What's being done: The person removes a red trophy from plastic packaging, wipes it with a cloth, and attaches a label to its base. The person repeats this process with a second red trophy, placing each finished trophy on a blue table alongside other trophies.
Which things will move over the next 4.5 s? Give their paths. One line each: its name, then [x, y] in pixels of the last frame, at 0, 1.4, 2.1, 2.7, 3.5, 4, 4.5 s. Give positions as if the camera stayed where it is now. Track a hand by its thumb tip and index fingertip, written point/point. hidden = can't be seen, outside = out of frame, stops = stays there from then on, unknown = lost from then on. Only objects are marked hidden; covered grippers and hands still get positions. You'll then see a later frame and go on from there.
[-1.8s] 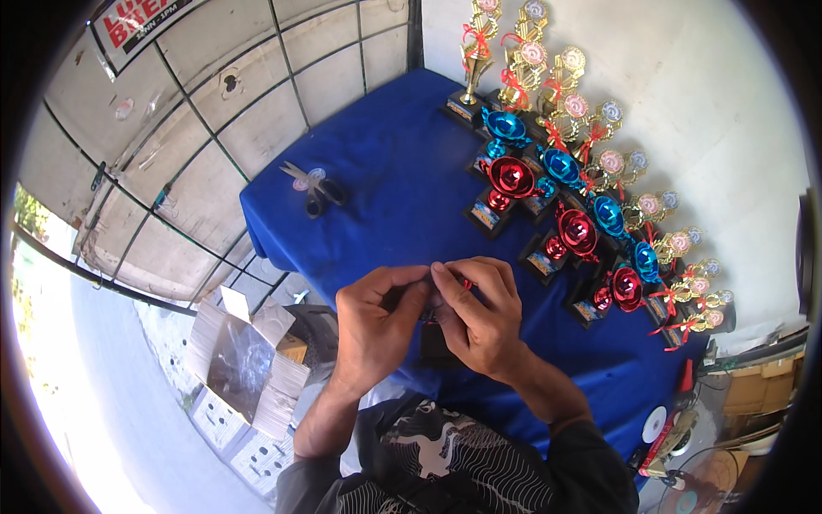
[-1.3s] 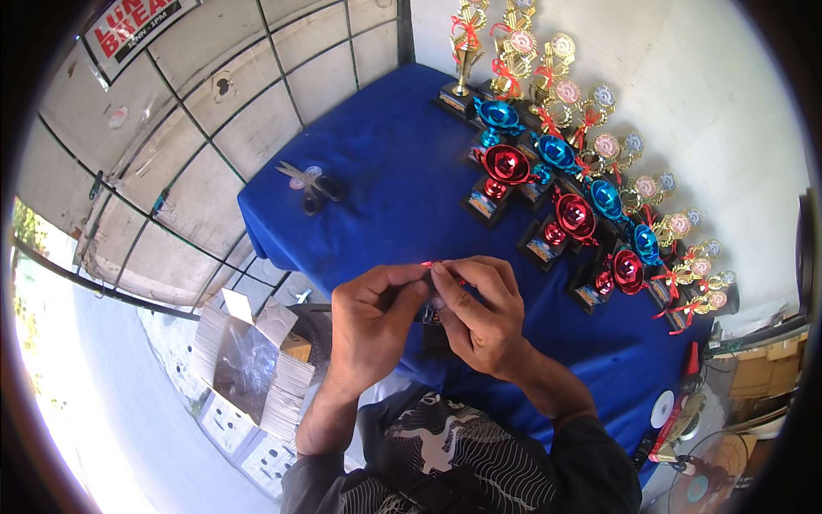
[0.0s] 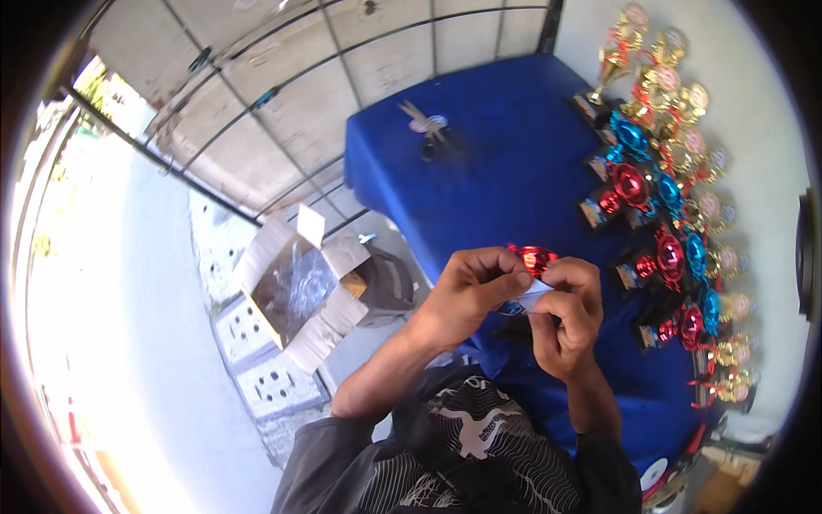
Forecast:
red trophy cup with black base: [529, 272] [529, 272] [529, 272] [536, 288] [536, 283] [540, 283] [541, 277]
printed sticker label: [518, 301] [513, 335] stops
left hand: [516, 271]/[519, 276] [492, 339]/[488, 336] [508, 328]/[502, 328] [504, 315]/[496, 325] stops
right hand: [529, 302]/[531, 304] [531, 346]/[565, 312] [539, 340]/[541, 342] [534, 326]/[531, 338] [538, 327]/[539, 342] stops

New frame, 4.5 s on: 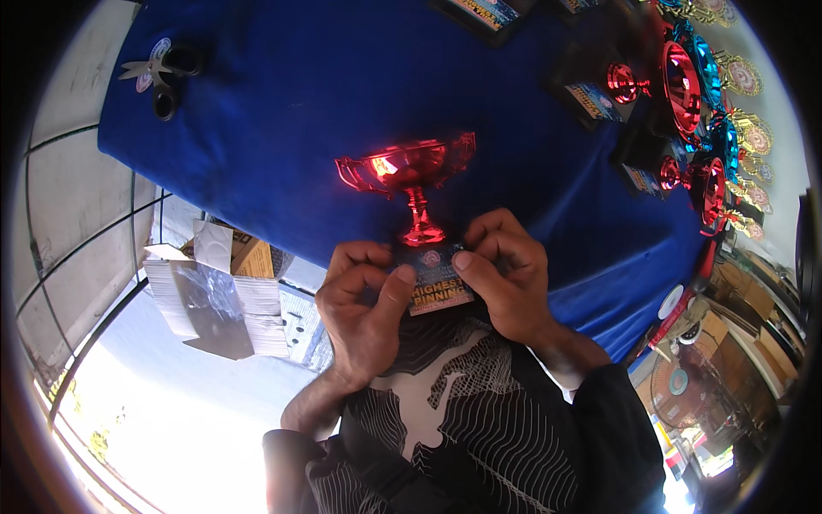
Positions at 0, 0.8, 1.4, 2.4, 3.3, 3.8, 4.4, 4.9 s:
red trophy cup with black base: [420, 221] [417, 220] [418, 220] [418, 219] [411, 243] [416, 246] [428, 243] [433, 242]
left hand: [408, 271]/[399, 290] [410, 273]/[402, 293] [411, 268]/[401, 290] [407, 261]/[394, 285] [444, 316]/[401, 223] stops
right hand: [457, 259]/[470, 278] [458, 260]/[474, 278] [457, 258]/[476, 280] [452, 246]/[484, 263] [407, 285]/[455, 231] [410, 273]/[464, 231] [437, 264]/[474, 235] [446, 228]/[468, 225]

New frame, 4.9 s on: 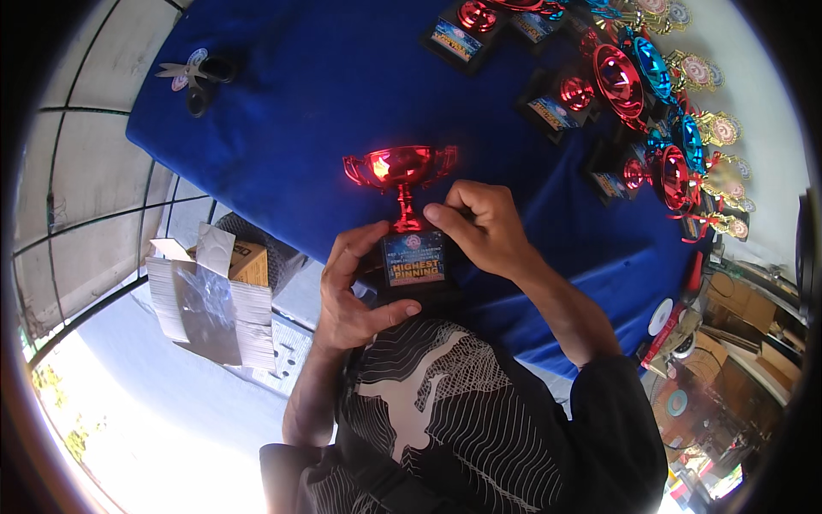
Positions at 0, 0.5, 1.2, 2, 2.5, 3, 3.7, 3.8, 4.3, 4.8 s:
red trophy cup with black base: [407, 218] [436, 231] [685, 240] [680, 235] stops
printed sticker label: [415, 260] [424, 269] [651, 239] [642, 237] [642, 237] [642, 237] [642, 237] [642, 237] [642, 237] hidden
left hand: [418, 310]/[385, 225] [420, 314]/[395, 232] [404, 254]/[401, 242] [414, 255]/[407, 240] [381, 353]/[369, 318] unknown
right hand: [425, 227]/[446, 227] [416, 299]/[429, 221] [640, 233]/[660, 212] [654, 248]/[678, 251] [632, 201]/[641, 195] outside unknown

